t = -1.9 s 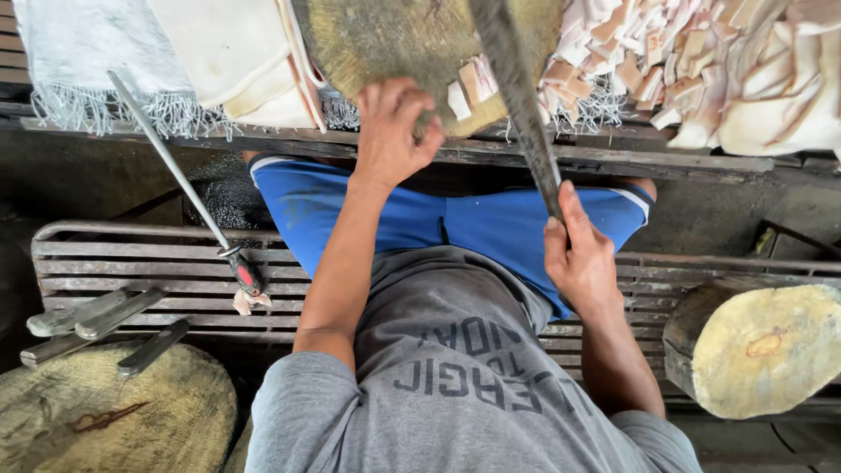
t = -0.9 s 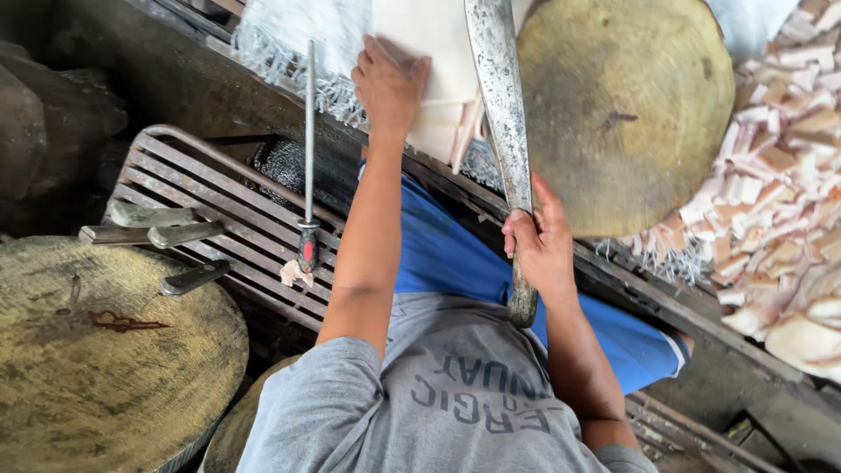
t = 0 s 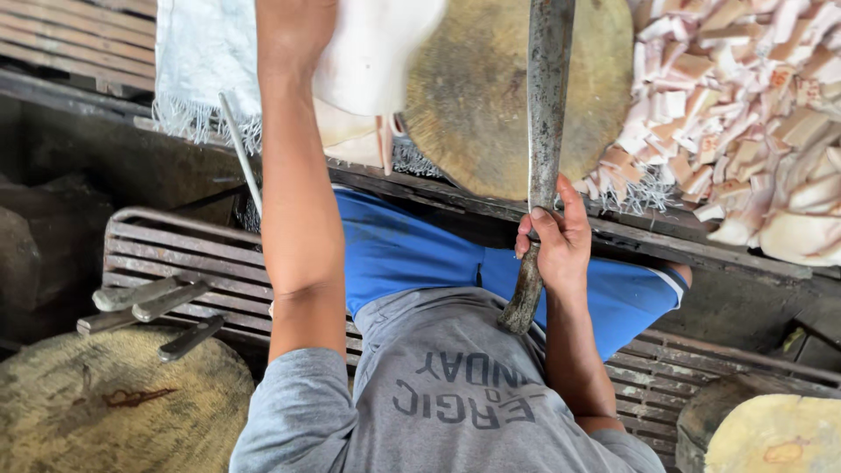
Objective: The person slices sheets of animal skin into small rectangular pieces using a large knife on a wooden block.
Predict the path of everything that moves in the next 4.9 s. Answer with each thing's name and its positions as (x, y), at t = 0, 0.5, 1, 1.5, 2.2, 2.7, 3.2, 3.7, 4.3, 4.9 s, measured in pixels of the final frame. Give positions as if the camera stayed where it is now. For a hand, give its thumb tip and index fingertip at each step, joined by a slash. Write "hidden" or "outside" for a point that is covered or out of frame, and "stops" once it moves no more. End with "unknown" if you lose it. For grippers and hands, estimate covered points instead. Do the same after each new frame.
large knife: (545, 131) (633, 316) (655, 188) (596, 181) (810, 272) (611, 191) (584, 166) (566, 167) (638, 182) (653, 189)
large pale skin sheet: (434, 77) (503, 103) (575, 129) (575, 139) (585, 146) (572, 147) (642, 143) (644, 146) (661, 142) (636, 140)
square pale skin piece: hidden hidden hidden hidden hidden hidden (492, 169) (478, 177) (432, 124) (432, 124)
right hand: (536, 213)/(554, 172) (669, 263)/(704, 236) (630, 275)/(662, 246) (599, 273)/(621, 244) (683, 320)/(726, 325) (611, 290)/(634, 258) (594, 261)/(618, 227) (580, 257)/(595, 219) (616, 268)/(648, 236) (623, 275)/(655, 246)

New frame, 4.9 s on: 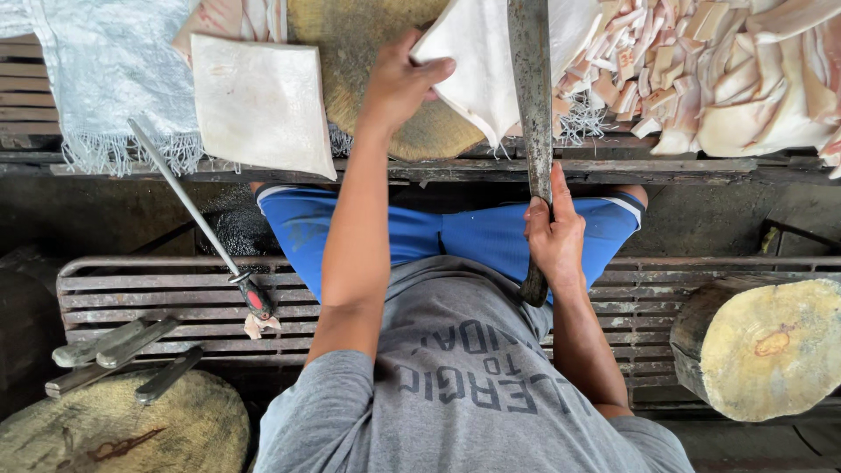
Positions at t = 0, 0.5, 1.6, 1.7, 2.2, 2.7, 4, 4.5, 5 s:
large knife: (535, 105) (497, 114) (665, 116) (608, 108) (496, 115) (540, 138) (484, 95) (553, 105) (482, 112)
large pale skin sheet: (493, 59) (420, 74) (405, 90) (409, 97) (402, 104) (418, 101) (412, 98) (389, 109) (367, 92)
left hand: (448, 63)/(433, 50) (430, 108)/(386, 77) (408, 127)/(384, 98) (411, 127)/(385, 97) (408, 144)/(382, 113) (416, 131)/(389, 104) (416, 155)/(391, 127) (407, 146)/(373, 120) (375, 107)/(340, 75)
right hand: (536, 201)/(558, 162) (521, 209)/(534, 167) (591, 217)/(634, 185) (563, 217)/(593, 188) (527, 218)/(534, 181) (548, 214)/(562, 175) (512, 194)/(517, 149) (553, 198)/(579, 158) (521, 212)/(528, 170)

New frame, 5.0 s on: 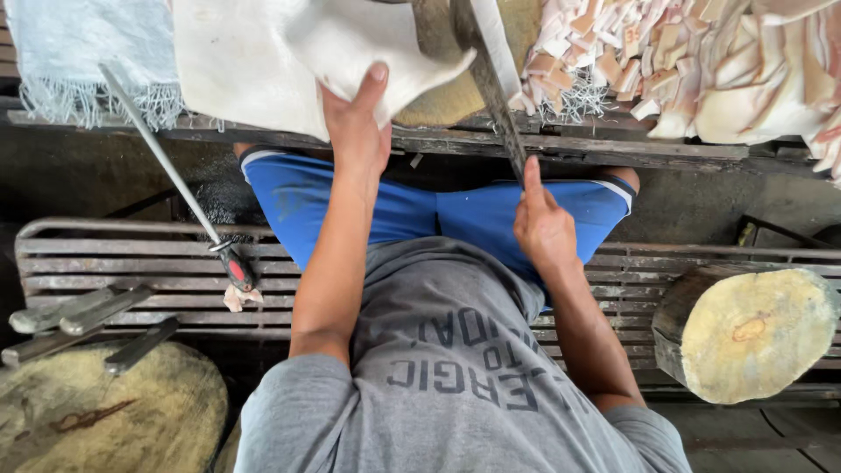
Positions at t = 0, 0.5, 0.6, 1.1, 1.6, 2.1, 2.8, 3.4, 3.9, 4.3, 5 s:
large knife: (490, 85) (521, 86) (501, 84) (522, 85) (575, 74) (495, 77) (508, 82) (483, 86) (563, 93) (503, 83) (462, 83)
large pale skin sheet: (374, 53) (404, 76) (404, 73) (423, 58) (488, 25) (426, 46) (440, 50) (430, 83) (438, 79) (418, 75) (397, 89)
pale skin strip: (499, 46) (534, 27) (542, 22) stops
left hand: (381, 70)/(343, 35) (412, 115)/(380, 75) (407, 117)/(375, 82) (428, 86)/(403, 22) (484, 43)/outside (435, 88)/(392, 52) (446, 73)/(402, 37) (444, 129)/(404, 104) (447, 127)/(407, 100) (440, 118)/(399, 88) (434, 131)/(415, 115)
right hand: (524, 192)/(535, 149) (534, 181)/(550, 139) (526, 193)/(538, 150) (536, 188)/(552, 145) (567, 186)/(591, 141) (524, 194)/(532, 152) (531, 199)/(541, 154) (520, 189)/(527, 147) (550, 175)/(580, 140) (523, 177)/(535, 131) (498, 190)/(506, 141)

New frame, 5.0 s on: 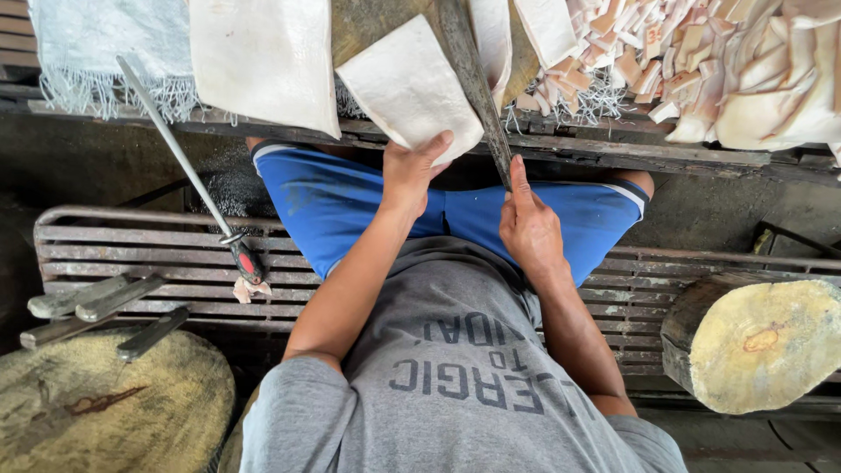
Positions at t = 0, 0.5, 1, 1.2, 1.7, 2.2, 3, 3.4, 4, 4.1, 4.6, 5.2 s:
large knife: (477, 87) (461, 79) (532, 75) (534, 66) (482, 73) (737, 117) (520, 81) (504, 76) (767, 104) (777, 167) (528, 84) (521, 74)
large pale skin sheet: (410, 89) (394, 13) (465, 55) (455, 73) (436, 84) (446, 85) (453, 79) (450, 85) (441, 92) (442, 88) (439, 81) (439, 79)
pale skin strip: (493, 46) (493, 46) (550, 47) (538, 57) stops
left hand: (445, 134)/(427, 116) (415, 22)/(405, 2) (441, 64)/(451, 18) (418, 91)/(416, 49) (405, 98)/(389, 76) (409, 101)/(399, 78) (428, 75)/(415, 62) (430, 76)/(417, 59) (424, 81)/(419, 67) (425, 81)/(418, 66) (423, 75)/(398, 52) (408, 87)/(392, 75)
right hand: (508, 197)/(519, 148) (489, 153)/(494, 101) (545, 139)/(553, 89) (550, 144)/(563, 96) (514, 183)/(524, 134) (596, 183)/(645, 156) (542, 181)/(561, 134) (533, 173)/(540, 130) (653, 177)/(723, 152) (616, 178)/(673, 149) (540, 185)/(558, 138) (543, 178)/(567, 137)

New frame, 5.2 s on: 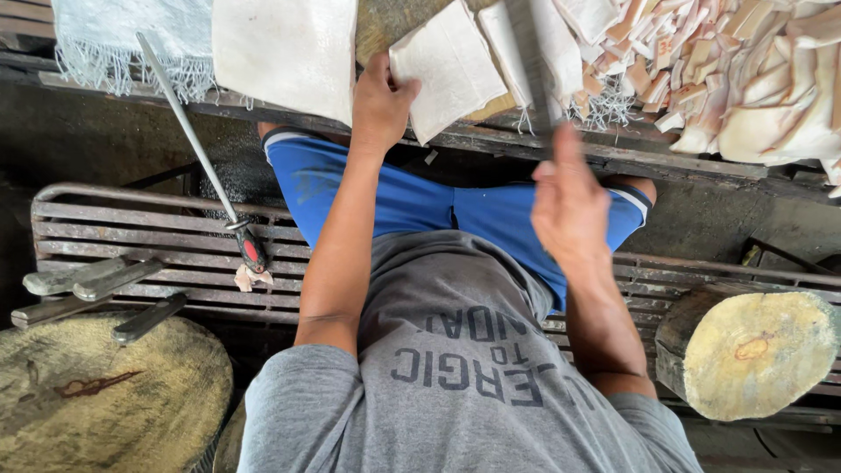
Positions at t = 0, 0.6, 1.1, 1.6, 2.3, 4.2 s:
large knife: (532, 66) (496, 60) (468, 64) (607, 56) (528, 57) (581, 38)
left hand: (415, 78)/(400, 66) (420, 76)/(413, 51) (418, 58)/(397, 34) (407, 58)/(380, 34) (462, 43)/(455, 26) outside
right hand: (551, 170)/(577, 129) (520, 160)/(533, 113) (502, 165)/(512, 117) (577, 163)/(627, 127) (534, 156)/(554, 107) (546, 150)/(583, 108)

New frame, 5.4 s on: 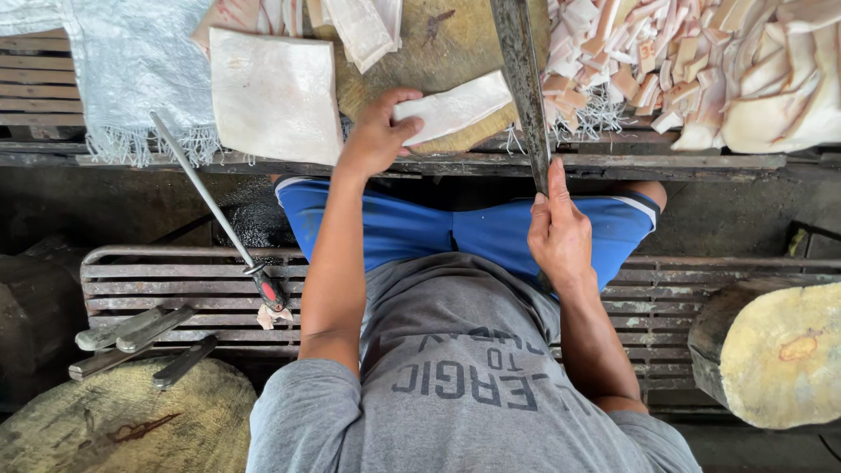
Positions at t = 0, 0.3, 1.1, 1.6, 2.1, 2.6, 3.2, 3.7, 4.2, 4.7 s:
large knife: (527, 92) (543, 91) (663, 100) (672, 104) (646, 94) (617, 96) (706, 106) (575, 104) (483, 105) (484, 88)
pale skin strip: (453, 108) (448, 113) (447, 108) (446, 109) (443, 107) (442, 103) (437, 104) (438, 109) (430, 117) (494, 62)
left hand: (421, 119)/(418, 95) (416, 122)/(413, 99) (425, 120)/(419, 95) (432, 122)/(422, 95) (429, 119)/(420, 92) (428, 118)/(424, 97) (428, 112)/(416, 89) (430, 113)/(411, 100) (421, 116)/(402, 104) (384, 65)/(365, 44)
right hand: (539, 200)/(560, 158) (555, 203)/(582, 165) (568, 203)/(598, 173) (573, 206)/(600, 180) (581, 213)/(626, 188) (581, 218)/(617, 184) (572, 215)/(614, 181) (568, 224)/(595, 182) (524, 216)/(539, 176) (546, 188)/(554, 154)

